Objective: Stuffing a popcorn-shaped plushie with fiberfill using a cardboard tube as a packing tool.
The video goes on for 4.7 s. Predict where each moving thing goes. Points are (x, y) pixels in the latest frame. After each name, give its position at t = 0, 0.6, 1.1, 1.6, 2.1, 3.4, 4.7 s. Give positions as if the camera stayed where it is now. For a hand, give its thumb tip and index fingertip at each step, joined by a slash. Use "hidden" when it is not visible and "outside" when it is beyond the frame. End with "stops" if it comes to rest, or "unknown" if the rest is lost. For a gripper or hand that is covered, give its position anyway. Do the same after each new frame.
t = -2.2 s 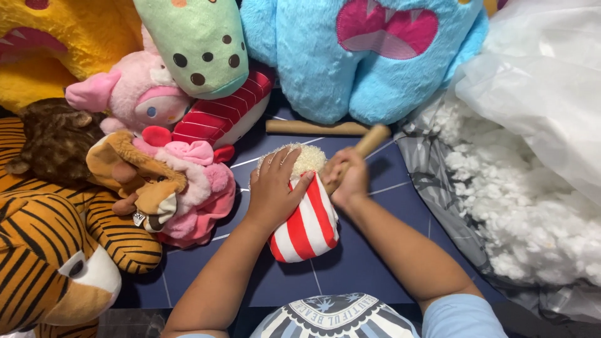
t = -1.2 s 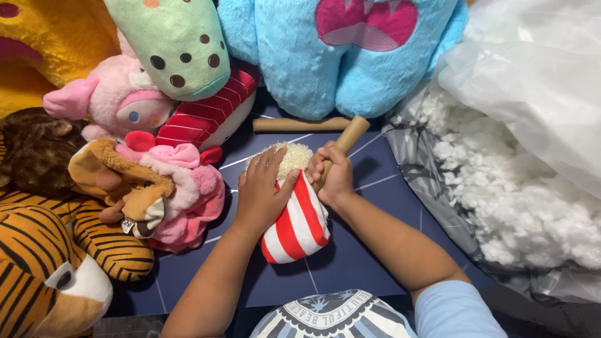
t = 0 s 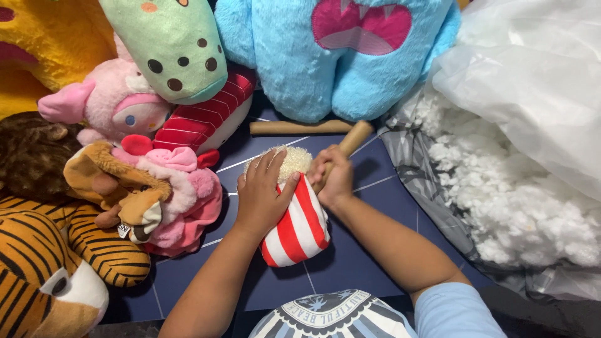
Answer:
brown cardboard tube: (333, 162) (376, 159) (379, 166) stops
tuft of white fiberfill: hidden hidden hidden hidden (433, 121) (331, 157) (320, 169)
right hand: (322, 151)/(328, 161) (344, 140)/(357, 124) (352, 162)/(352, 136) (427, 128)/(449, 106) (426, 132)/(430, 126) (332, 155)/(325, 149) (316, 196)/(310, 187)

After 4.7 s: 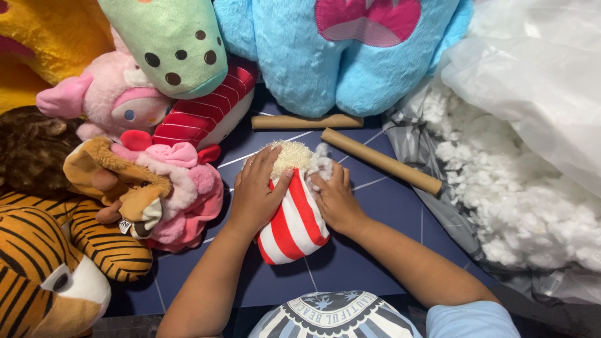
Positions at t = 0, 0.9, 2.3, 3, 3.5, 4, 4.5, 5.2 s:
brown cardboard tube: (381, 161) (381, 161) (381, 161) (381, 161) (441, 159) (340, 173) (346, 160) (334, 176)
tuft of white fiberfill: (320, 165) (329, 177) hidden hidden hidden hidden hidden hidden
left hand: (290, 171)/(279, 148) (289, 171)/(280, 150) (290, 172)/(280, 149) (293, 173)/(281, 149) (294, 174)/(280, 150) (293, 178)/(281, 155) (295, 178)/(276, 161) (328, 262)/(304, 207)
right hand: (316, 193)/(310, 183) (321, 217)/(305, 203) (311, 203)/(294, 206) (330, 173)/(334, 174) (406, 144)/(423, 150) (318, 171)/(327, 180) (335, 146)/(336, 151) (343, 137)/(352, 148)

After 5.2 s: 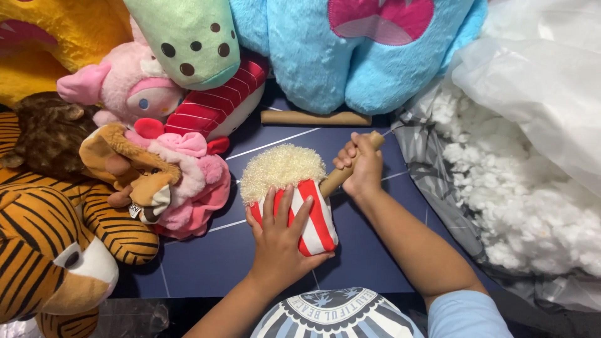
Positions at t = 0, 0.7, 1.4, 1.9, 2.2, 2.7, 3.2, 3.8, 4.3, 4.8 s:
brown cardboard tube: (342, 173) (374, 156) (351, 176) (364, 164) (345, 176) (360, 163) (387, 199) (369, 232) (349, 229) (354, 228)
left hand: (332, 256)/(311, 201) (329, 259)/(308, 205) (328, 254)/(305, 203) (333, 254)/(304, 198) (336, 251)/(305, 197) (322, 237)/(307, 204) (301, 195)/(284, 160) (304, 198)/(288, 160) (304, 200)/(286, 158) (314, 208)/(304, 165)
right hand: (352, 135)/(361, 146) (405, 111)/(410, 118) (359, 134)/(371, 142) (379, 125)/(390, 132) (361, 148)/(372, 157) (380, 130)/(386, 147) (418, 205)/(422, 172) (379, 257)/(371, 223) (347, 240)/(340, 207) (356, 243)/(347, 208)

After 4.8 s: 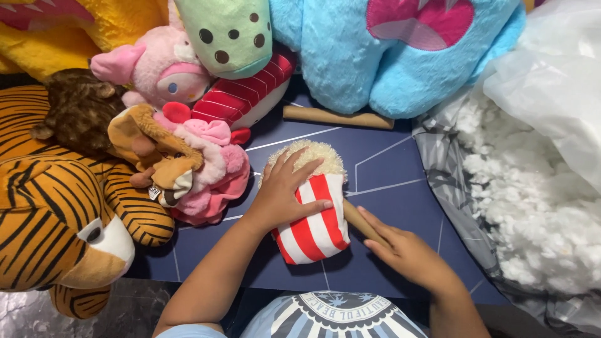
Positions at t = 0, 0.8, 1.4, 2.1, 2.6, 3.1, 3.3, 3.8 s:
brown cardboard tube: (366, 228) (355, 229) (381, 232) (372, 234) (363, 221) (362, 213) (382, 228) (380, 226)
left hand: (330, 205)/(322, 161) (344, 215)/(330, 168) (341, 219)/(331, 170) (347, 217)/(334, 168) (341, 212)/(323, 163) (341, 211)/(321, 161) (342, 214)/(321, 160) (346, 228)/(333, 171)
right hand: (368, 244)/(360, 208) (348, 239)/(340, 222) (380, 248)/(365, 225) (378, 251)/(358, 227) (357, 231)/(349, 205) (358, 225)/(352, 192) (379, 237)/(369, 209) (374, 236)/(362, 206)

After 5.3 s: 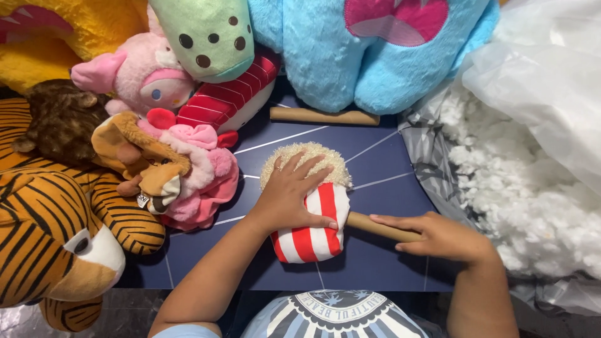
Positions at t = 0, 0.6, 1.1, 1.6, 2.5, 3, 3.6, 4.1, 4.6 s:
red and white striped popcorn plushie: (306, 202) (306, 200) (303, 197) (304, 195) (303, 193) (302, 190) (302, 189) (302, 189) (303, 195)
brown cardboard tube: (396, 232) (359, 222) (350, 214) (368, 217) (375, 164) stops
tuft of white fiberfill: hidden hidden hidden hidden (455, 108) (453, 114) (451, 117) (344, 174) (332, 192)
left hand: (338, 230)/(329, 171) (344, 227)/(330, 168) (341, 223)/(322, 163) (337, 213)/(315, 154) (290, 168)/(280, 140) (288, 165)/(281, 136) (286, 162)/(281, 137) (289, 165)/(282, 138) (295, 163)/(288, 146)
right hand: (397, 250)/(374, 222) (349, 230)/(342, 200) (344, 221)/(339, 194) (364, 227)/(358, 205) (442, 129)/(457, 105) (442, 132)/(449, 110) (447, 129)/(447, 118) (353, 182)/(344, 170) (323, 205)/(313, 191)

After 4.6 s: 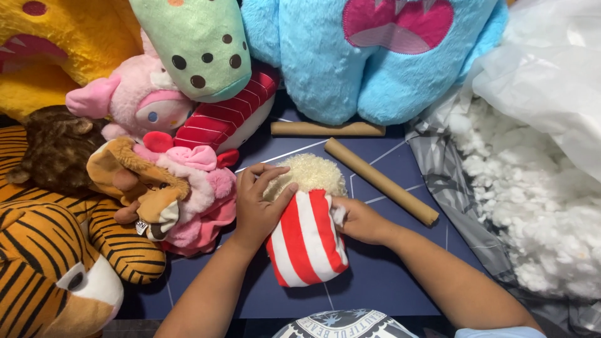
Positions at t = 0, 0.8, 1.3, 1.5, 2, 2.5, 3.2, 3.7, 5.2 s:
red and white striped popcorn plushie: (305, 220) (309, 207) (308, 206) (308, 206) (304, 208) (305, 210) (309, 211) (302, 219) (304, 225)
brown cardboard tube: (381, 181) (381, 181) (381, 181) (381, 181) (381, 181) (382, 175) (394, 169) (359, 178) (372, 181)
tuft of white fiberfill: (336, 212) (348, 204) (349, 207) (346, 204) hidden hidden hidden hidden hidden
left hand: (296, 186)/(287, 168) (315, 225)/(313, 183) (315, 220)/(313, 181) (315, 219)/(314, 180) (313, 217)/(309, 185) (310, 214)/(308, 192) (320, 215)/(314, 188) (324, 226)/(314, 195) (323, 224)/(312, 193)
right hand: (328, 226)/(317, 212) (330, 209)/(326, 214) (370, 198)/(345, 182) (341, 202)/(339, 193) (331, 223)/(322, 222) (378, 183)/(373, 156) (380, 152)/(382, 169) (341, 172)/(352, 177) (378, 145)/(387, 146)

